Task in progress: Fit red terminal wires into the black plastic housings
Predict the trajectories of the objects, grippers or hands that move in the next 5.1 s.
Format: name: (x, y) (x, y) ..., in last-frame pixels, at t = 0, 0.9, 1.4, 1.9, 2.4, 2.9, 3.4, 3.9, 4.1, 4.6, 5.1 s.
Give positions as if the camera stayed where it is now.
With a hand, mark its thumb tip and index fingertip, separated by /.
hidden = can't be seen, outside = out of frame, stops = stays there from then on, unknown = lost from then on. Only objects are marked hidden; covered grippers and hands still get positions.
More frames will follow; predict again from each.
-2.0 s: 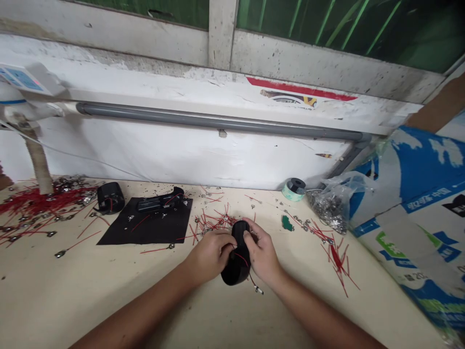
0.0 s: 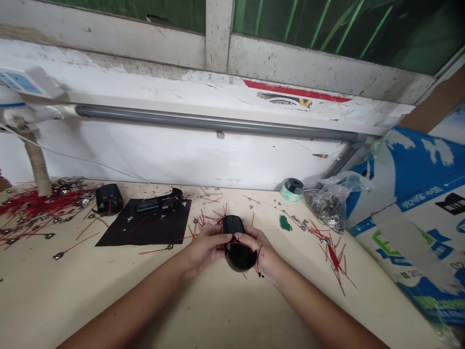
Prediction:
black plastic housing: (238, 243) (240, 247) (252, 220) (250, 223) (250, 227) (238, 231) (239, 232) (239, 234) (240, 234) (240, 234) (240, 238)
red wire with metal terminals: (246, 244) (246, 249) (247, 229) (236, 228) hidden hidden hidden hidden hidden hidden (231, 233)
left hand: (235, 236)/(237, 234) (239, 239)/(237, 238) (227, 227)/(223, 236) (225, 231)/(226, 237) (217, 223)/(220, 220) (228, 233)/(234, 223) (227, 233)/(235, 229) (229, 233)/(234, 236) (230, 235)/(235, 239) (232, 242)/(240, 241) (219, 227)/(226, 222)
right hand: (236, 232)/(232, 236) (235, 237)/(232, 237) (252, 219)/(254, 220) (246, 224)/(253, 227) (255, 222)/(259, 230) (238, 233)/(240, 233) (237, 235)/(236, 230) (238, 235)/(236, 232) (239, 234)/(238, 233) (242, 233)/(240, 232) (247, 227)/(249, 232)

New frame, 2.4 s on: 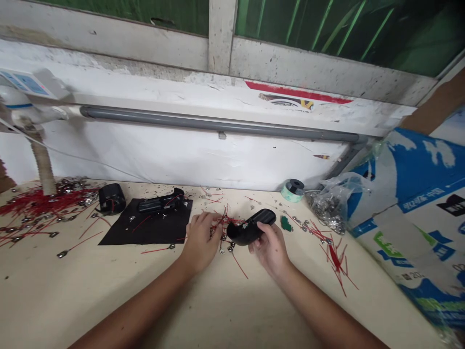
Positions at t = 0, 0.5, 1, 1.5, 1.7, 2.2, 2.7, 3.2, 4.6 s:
black plastic housing: (251, 227) (239, 231) (240, 232) (241, 234) (242, 234) (241, 234) (242, 238) (237, 246) (238, 254)
red wire with metal terminals: hidden hidden hidden hidden hidden hidden (232, 233) (226, 245) (212, 265)
left hand: (219, 223)/(222, 220) (230, 233)/(235, 223) (229, 233)/(237, 229) (231, 232)/(236, 236) (232, 235)/(237, 239) (234, 241)/(242, 241) (221, 226)/(228, 222) (240, 241)/(239, 240) (241, 244)/(239, 241)
right hand: (256, 222)/(260, 231) (239, 232)/(241, 233) (238, 235)/(238, 230) (240, 234)/(237, 232) (241, 234)/(239, 233) (243, 233)/(242, 232) (249, 227)/(251, 232) (243, 231)/(241, 235) (242, 240)/(239, 239)

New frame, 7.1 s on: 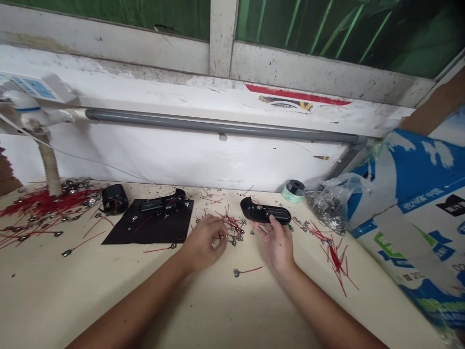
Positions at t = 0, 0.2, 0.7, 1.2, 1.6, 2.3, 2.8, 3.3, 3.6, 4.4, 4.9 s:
black plastic housing: (265, 211) (265, 211) (255, 212) (245, 216) stops
red wire with metal terminals: (248, 270) (248, 270) (244, 245) (234, 230) (231, 230) (229, 251) (230, 235) (233, 238) (232, 235) (235, 238) (235, 238)
left hand: (231, 242)/(229, 240) (246, 287)/(245, 271) (238, 245)/(238, 250) (228, 231)/(230, 230) (225, 230)/(230, 232) (229, 235)/(235, 240) (229, 236)/(234, 232) (230, 236)/(236, 237) (232, 236)/(236, 235) (231, 239)/(238, 236) (231, 236)/(237, 240)
right hand: (270, 215)/(271, 214) (270, 214)/(271, 212) (256, 217)/(262, 215) (250, 220)/(264, 209) (252, 221)/(261, 209) (234, 241)/(229, 236) (237, 236)/(234, 235) (236, 241)/(232, 244) (239, 236)/(234, 238) (242, 239)/(236, 242) (242, 239)/(238, 249)

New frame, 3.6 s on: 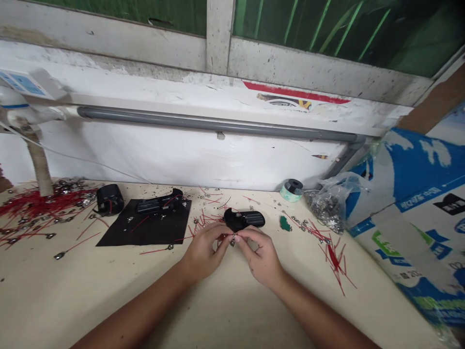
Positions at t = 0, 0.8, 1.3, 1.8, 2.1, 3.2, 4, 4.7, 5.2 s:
right hand: (237, 236)/(232, 239) (240, 239)/(235, 242) (240, 240)/(237, 250) (241, 240)/(235, 247) (239, 238)/(235, 248) (240, 240)/(235, 250) (241, 240)/(234, 248) (234, 237)/(233, 242) (252, 224)/(250, 218)

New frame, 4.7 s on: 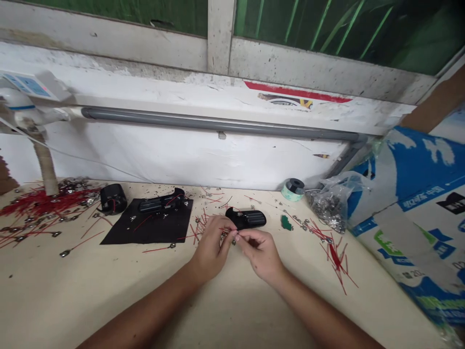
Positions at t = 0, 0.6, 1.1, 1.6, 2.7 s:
red wire with metal terminals: (235, 232) (224, 230) (221, 228) (221, 227) (211, 229)
left hand: (231, 232)/(235, 229) (229, 230)/(232, 232) (225, 228)/(228, 230) (227, 232)/(231, 230) (217, 222)/(218, 225)
right hand: (235, 236)/(234, 240) (253, 223)/(251, 217) (252, 227)/(254, 202) (263, 215)/(268, 197) (248, 206)/(244, 204)

